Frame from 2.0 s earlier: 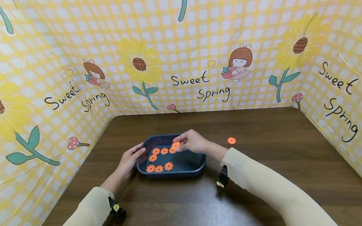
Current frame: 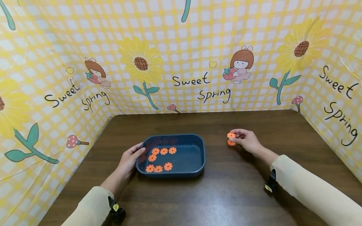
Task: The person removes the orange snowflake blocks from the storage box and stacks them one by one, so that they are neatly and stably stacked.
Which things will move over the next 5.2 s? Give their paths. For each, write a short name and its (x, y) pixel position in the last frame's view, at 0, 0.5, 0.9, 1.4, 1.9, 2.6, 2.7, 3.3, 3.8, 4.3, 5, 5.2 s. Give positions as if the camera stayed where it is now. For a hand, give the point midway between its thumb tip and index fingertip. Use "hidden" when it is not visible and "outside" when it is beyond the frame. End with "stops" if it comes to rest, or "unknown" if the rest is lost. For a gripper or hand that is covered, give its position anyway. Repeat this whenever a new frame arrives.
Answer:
right hand: (224, 135) (224, 139) (223, 140) (224, 141) (224, 141) (224, 140) (225, 139) (217, 133) (189, 138) (166, 150) (161, 158) (161, 161)

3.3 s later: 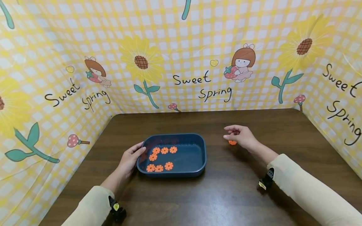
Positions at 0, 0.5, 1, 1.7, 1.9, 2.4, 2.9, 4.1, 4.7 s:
right hand: (218, 132) (190, 137) (167, 150) (162, 158) (162, 161) (163, 164) stops

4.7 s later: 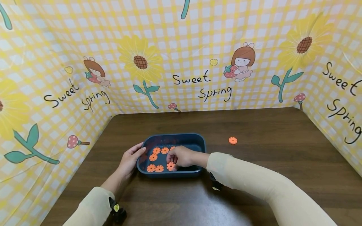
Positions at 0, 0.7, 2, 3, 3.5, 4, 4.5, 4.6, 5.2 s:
orange snowflake block: (171, 166) (170, 165) (170, 160) (189, 138) (205, 134) (221, 132) (231, 133) (232, 133) (233, 138)
right hand: (165, 166) (163, 163) (162, 158) (182, 137) (198, 134) (214, 132) (224, 133) (225, 133) (226, 137)

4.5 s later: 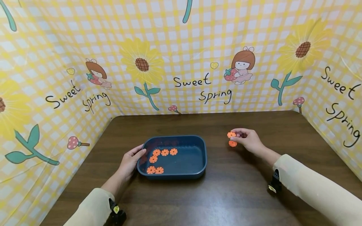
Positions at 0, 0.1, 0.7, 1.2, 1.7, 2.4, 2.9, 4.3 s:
orange snowflake block: (231, 135) (232, 136) (233, 140) stops
right hand: (224, 135) (225, 135) (226, 139) (226, 140) (226, 141) (226, 142) (225, 141) (192, 135)

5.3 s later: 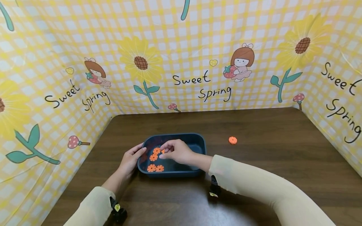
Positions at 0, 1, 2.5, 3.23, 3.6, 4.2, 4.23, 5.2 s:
right hand: (154, 153) (152, 163) stops

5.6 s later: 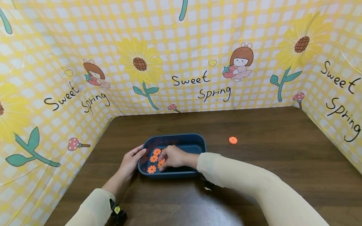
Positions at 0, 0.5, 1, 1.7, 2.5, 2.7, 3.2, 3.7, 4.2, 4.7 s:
orange snowflake block: (162, 163) (163, 155) (179, 138) (215, 125) (233, 137) stops
right hand: (154, 165) (155, 155) (171, 139) (208, 126) (225, 137) stops

